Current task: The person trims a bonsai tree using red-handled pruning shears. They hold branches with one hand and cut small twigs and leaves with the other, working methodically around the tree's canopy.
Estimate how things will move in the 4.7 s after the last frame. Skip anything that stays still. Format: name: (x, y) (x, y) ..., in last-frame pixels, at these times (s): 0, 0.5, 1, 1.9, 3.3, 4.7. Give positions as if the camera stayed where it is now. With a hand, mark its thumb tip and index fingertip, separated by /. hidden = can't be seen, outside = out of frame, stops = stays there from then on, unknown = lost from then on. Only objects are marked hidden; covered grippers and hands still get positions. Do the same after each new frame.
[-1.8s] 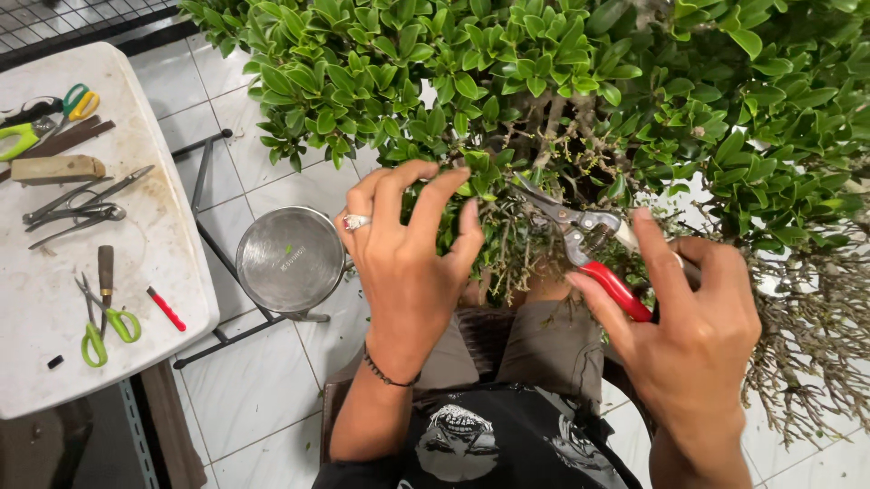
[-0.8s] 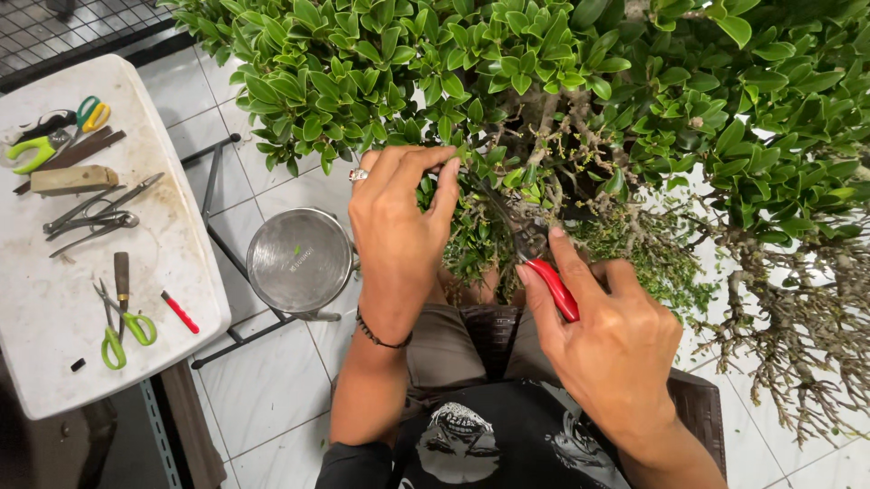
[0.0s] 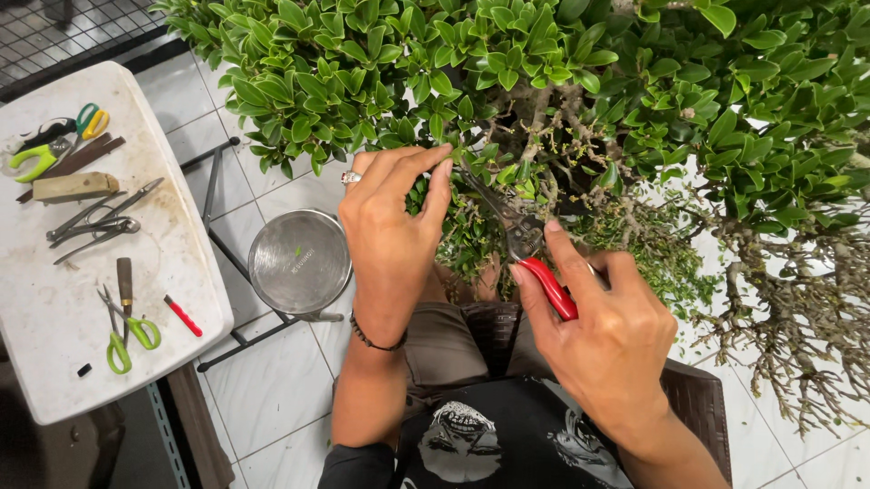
red and white handled pruning shears: (529, 242) (528, 239) (526, 237) (528, 239) (536, 228) (551, 227)
left hand: (447, 164)/(449, 151) (448, 165)/(453, 153) (446, 166)/(452, 155) (447, 180)/(458, 178) (442, 194)/(454, 189) (442, 189)/(446, 183)
right hand: (519, 265)/(550, 225) (519, 261)/(548, 223) (517, 260)/(543, 221) (521, 264)/(547, 224) (533, 250)/(553, 210) (562, 243)/(560, 233)

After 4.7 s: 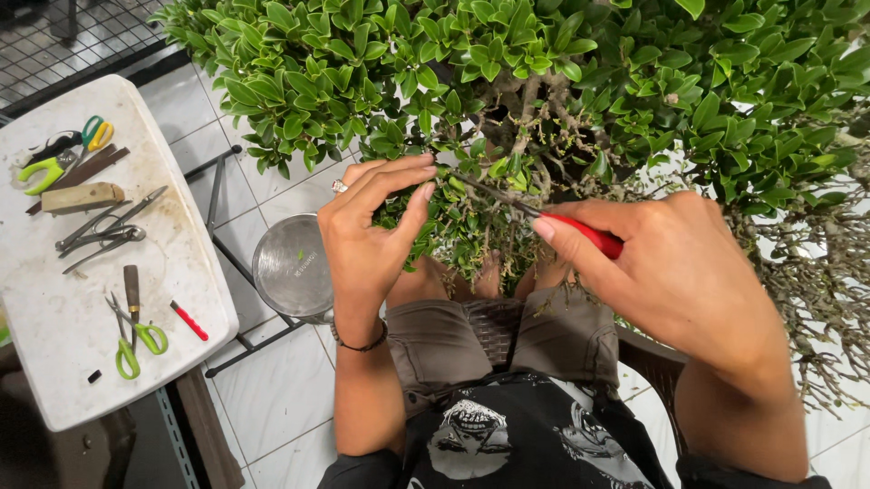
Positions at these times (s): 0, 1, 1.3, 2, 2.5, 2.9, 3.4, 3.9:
red and white handled pruning shears: (540, 216) (525, 213) (553, 213) (623, 214) (585, 197) (569, 184) (558, 180) (582, 175)
left hand: (432, 182)/(435, 177) (431, 185)/(437, 179) (404, 193)/(405, 184) (436, 236)/(420, 226) (451, 201)/(457, 176) (452, 203)/(449, 175) (447, 207)/(457, 175) (445, 208)/(443, 175)
right hand: (549, 230)/(549, 222) (530, 222)/(548, 245) (548, 235)/(556, 203) (617, 242)/(662, 180) (577, 224)/(618, 157) (562, 211)/(600, 153) (551, 208)/(585, 152) (579, 205)/(613, 136)

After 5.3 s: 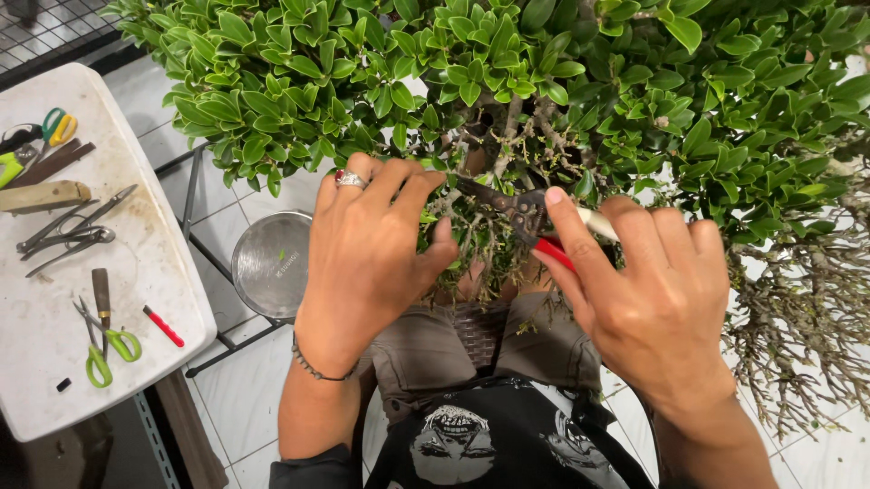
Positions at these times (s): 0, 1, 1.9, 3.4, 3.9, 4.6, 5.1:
red and white handled pruning shears: (536, 223) (515, 235) (503, 225) (549, 179) (541, 177) (605, 224) (721, 355)
left hand: (440, 219)/(440, 180) (443, 223)/(436, 182) (438, 230)/(433, 189) (437, 233)/(432, 175) (438, 234)/(446, 170) (438, 194)/(429, 189) (429, 200)/(425, 197)
right hand: (531, 242)/(553, 196) (508, 259)/(534, 213) (494, 248)/(519, 197) (552, 211)/(573, 159) (543, 204)/(566, 159) (592, 255)/(650, 195) (711, 382)/(769, 326)

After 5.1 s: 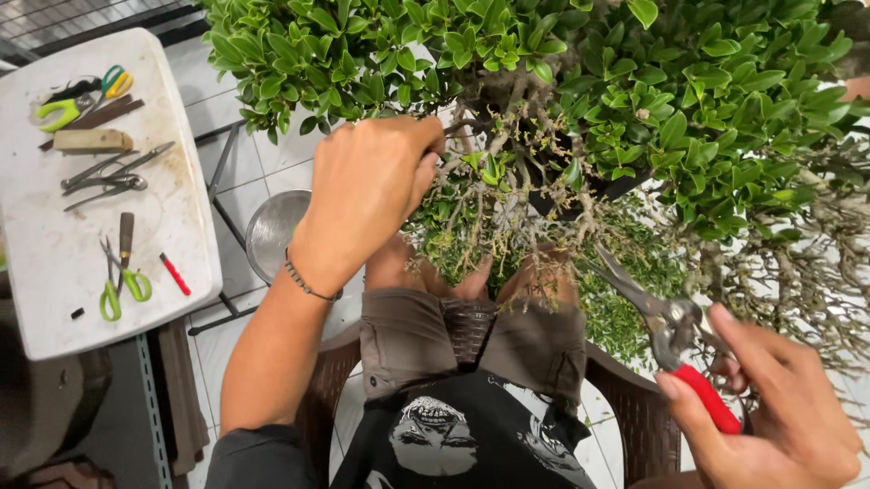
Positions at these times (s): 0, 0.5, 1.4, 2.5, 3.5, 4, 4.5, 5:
red and white handled pruning shears: (677, 337) (672, 368) (671, 372) (461, 329) (430, 290) (430, 297) (425, 297) (432, 294)
left hand: (424, 161)/(421, 157) (414, 163)/(431, 114) (411, 163)/(438, 126) (372, 226)/(375, 220) (364, 223)/(359, 220) (363, 224)/(359, 225) (371, 243)/(374, 242) (363, 239)/(364, 237)
right hand: (665, 363)/(724, 312) (667, 407)/(703, 342) (668, 411)/(702, 346) (492, 359)/(449, 371) (455, 297)/(396, 306) (449, 312)/(425, 341) stops

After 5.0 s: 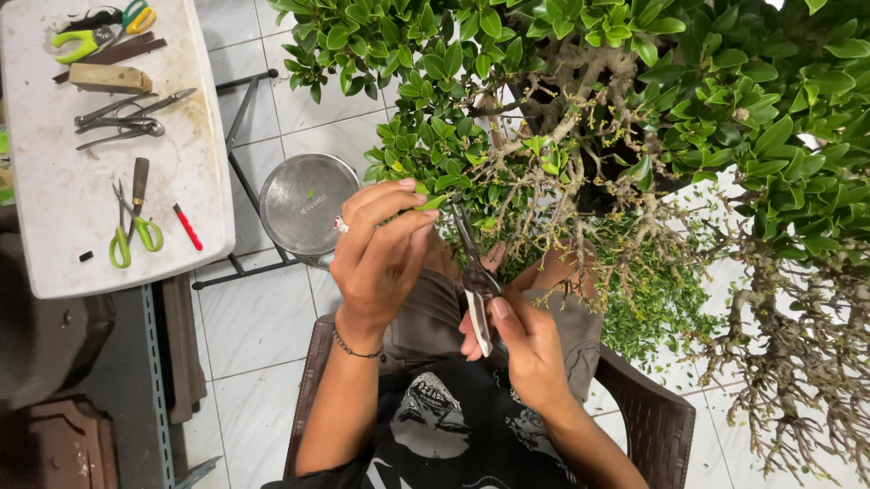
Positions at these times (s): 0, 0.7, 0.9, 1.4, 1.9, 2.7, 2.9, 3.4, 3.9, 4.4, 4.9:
red and white handled pruning shears: (480, 281) (485, 279) (480, 283) (476, 285) (511, 296) (496, 288) (496, 289) (491, 273) stops
left hand: (424, 217)/(429, 215) (426, 206)/(428, 206) (429, 207)/(432, 210) (438, 227)/(441, 226) (413, 213)/(427, 198) (448, 201)/(442, 200) (447, 202)/(448, 196) (449, 191)/(444, 177) (430, 185)/(429, 180) (436, 182)/(455, 158) (433, 187)/(445, 172)
right hand: (497, 301)/(466, 330) (500, 295)/(487, 329) (497, 303)/(472, 328) (495, 303)/(465, 329) (535, 329)/(498, 339) (530, 291)/(465, 311) (526, 294)/(467, 312) (517, 284)/(469, 303) (522, 290)/(464, 290) (514, 285)/(468, 296) (516, 285)/(463, 289)

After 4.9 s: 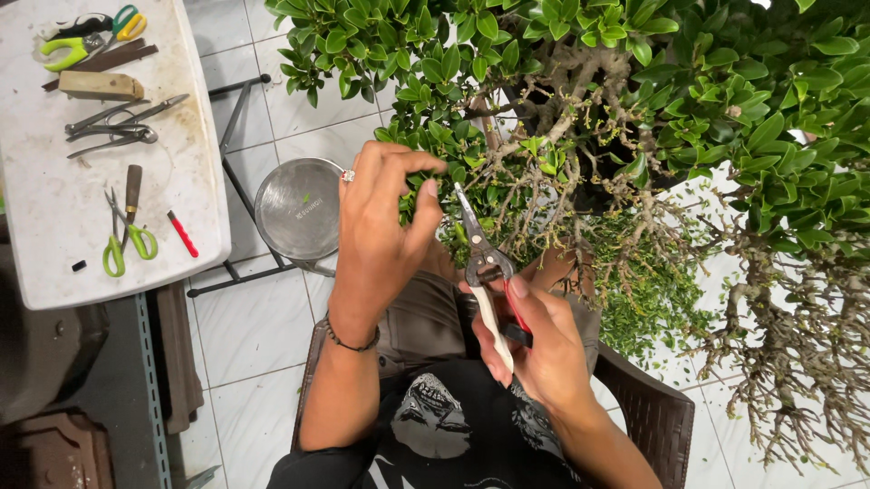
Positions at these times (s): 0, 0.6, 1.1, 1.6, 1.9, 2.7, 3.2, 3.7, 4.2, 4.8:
red and white handled pruning shears: (488, 269) (471, 270) (473, 271) (480, 272) (481, 276) (486, 271) (463, 278) (471, 279) (465, 273) (465, 270)
left hand: (429, 186)/(440, 170) (407, 188)/(416, 177) (402, 192)/(411, 181) (400, 208)/(410, 198) (401, 207)/(408, 195) (408, 209)/(412, 197) (444, 228)/(452, 228) (461, 230)/(464, 224) (452, 230)/(458, 226) (414, 209)/(415, 203)
right hand: (513, 282)/(460, 288) (505, 278)/(445, 272) (504, 283)/(441, 282) (509, 284)/(463, 293) (510, 283)/(456, 300) (510, 275)/(461, 296) (480, 290)/(448, 314) (479, 297)/(456, 279) (471, 286)/(455, 303) (476, 289)/(454, 309)

